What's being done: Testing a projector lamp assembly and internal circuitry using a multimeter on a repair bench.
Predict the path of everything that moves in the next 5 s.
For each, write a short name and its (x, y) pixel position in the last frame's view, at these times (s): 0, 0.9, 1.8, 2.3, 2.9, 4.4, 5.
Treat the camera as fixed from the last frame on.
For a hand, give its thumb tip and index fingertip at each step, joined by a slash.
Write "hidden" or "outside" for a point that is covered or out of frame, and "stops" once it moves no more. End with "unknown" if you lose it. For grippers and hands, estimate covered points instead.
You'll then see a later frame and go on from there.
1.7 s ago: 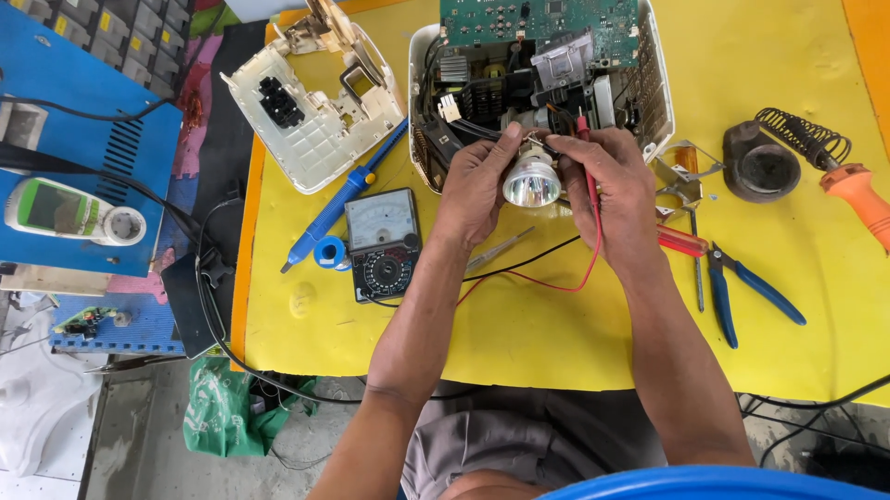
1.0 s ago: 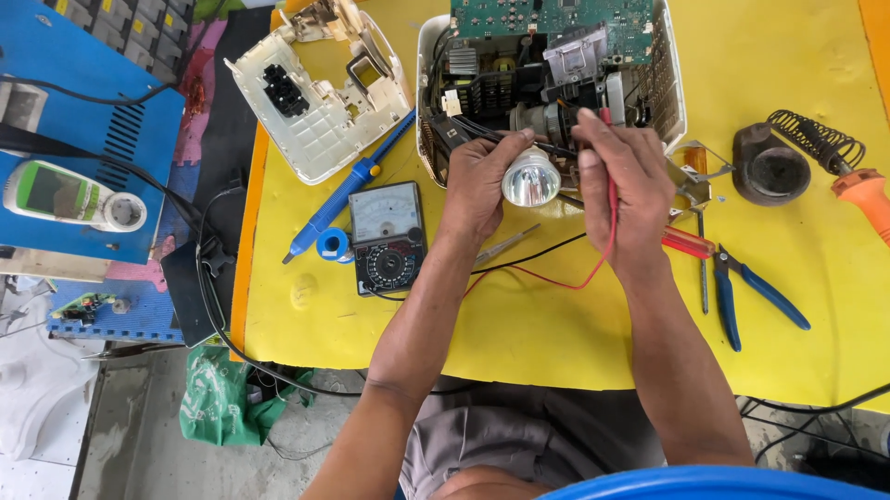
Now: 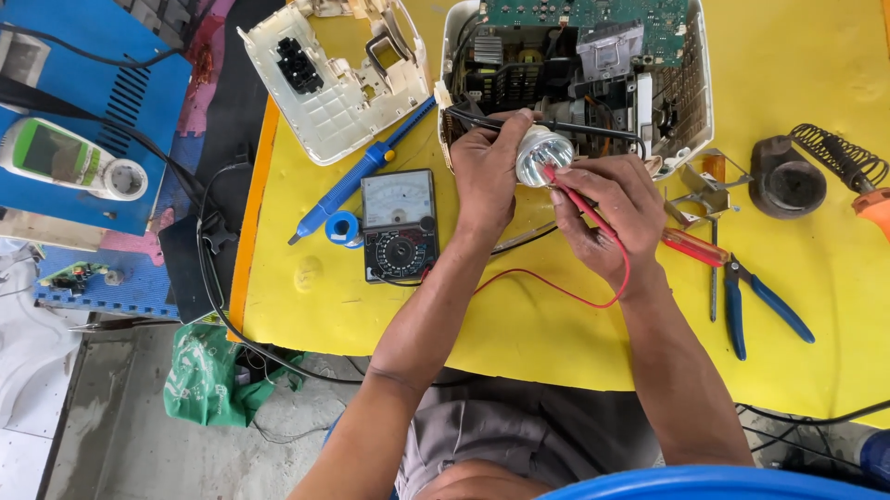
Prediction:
silver reflector projector lamp with wires: (542, 156) (543, 157) (553, 160) (555, 163) (555, 163) (567, 166) (562, 166)
red multimeter probe: (574, 197) (570, 201) (645, 184) (645, 173) (619, 182) (629, 193) (621, 204)
black multimeter probe: (585, 129) (578, 127) (584, 138) (609, 143) (596, 166) (591, 213) (585, 225)
left hand: (527, 112)/(537, 119) (519, 117)/(529, 115) (550, 120)/(573, 105) (520, 116)/(580, 96) (532, 109)/(576, 101) (563, 123)/(583, 116) (557, 123)/(579, 120)
right hand: (554, 189)/(555, 174) (544, 190)/(547, 180) (615, 169)/(605, 150) (613, 161)/(619, 150) (568, 181)/(588, 170) (582, 187)/(590, 175) (584, 193)/(585, 183)

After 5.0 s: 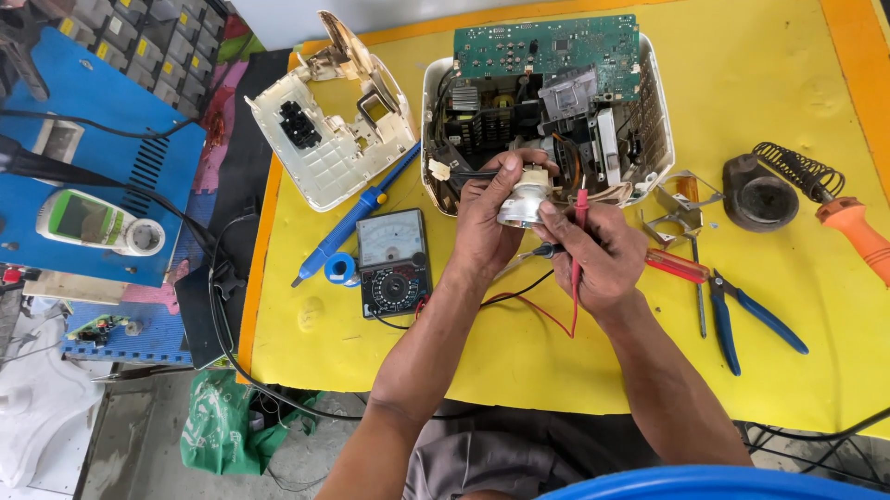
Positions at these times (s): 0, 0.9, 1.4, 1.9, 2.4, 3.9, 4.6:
silver reflector projector lamp with wires: (526, 199) (520, 195) (523, 196) (529, 205) (526, 215) (547, 204) (545, 216)
red multimeter probe: (578, 229) (604, 194) (602, 188) (607, 177) (611, 174) (606, 183) (610, 175)
black multimeter probe: (548, 250) (574, 186) (571, 174) (564, 178) (565, 181) (567, 177) (609, 162)
left hand: (519, 161)/(540, 157) (509, 155)/(529, 154) (512, 154)/(537, 151) (522, 155)/(546, 164) (537, 170)/(548, 173) (538, 170)/(539, 167) (555, 183)/(561, 171)
right hand: (545, 221)/(544, 213) (575, 197)/(574, 180) (582, 181)/(575, 157) (585, 180)/(566, 160) (587, 179)/(570, 168) (583, 180)/(579, 166) (589, 176)/(577, 166)

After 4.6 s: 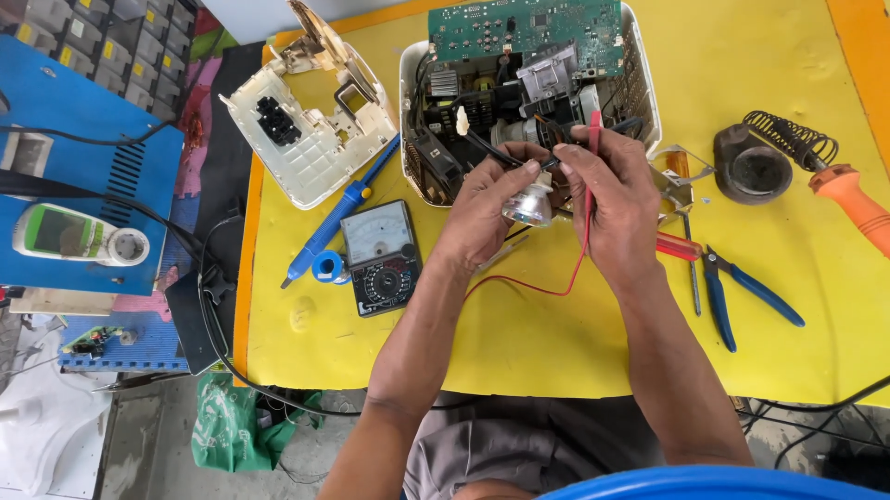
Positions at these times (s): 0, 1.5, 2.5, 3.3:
silver reflector projector lamp with wires: (530, 201) (506, 179) stops
red multimeter probe: (592, 156) (563, 197) (557, 186) (567, 183)
black multimeter probe: (591, 142) (541, 105) (553, 112) (555, 119)
left hand: (538, 167)/(544, 154) (500, 143)/(506, 134) (520, 149)/(521, 139) (516, 144)/(518, 134)
right hand: (571, 158)/(557, 148) (550, 198)/(551, 180) (545, 186)/(539, 173) (558, 187)/(552, 174)

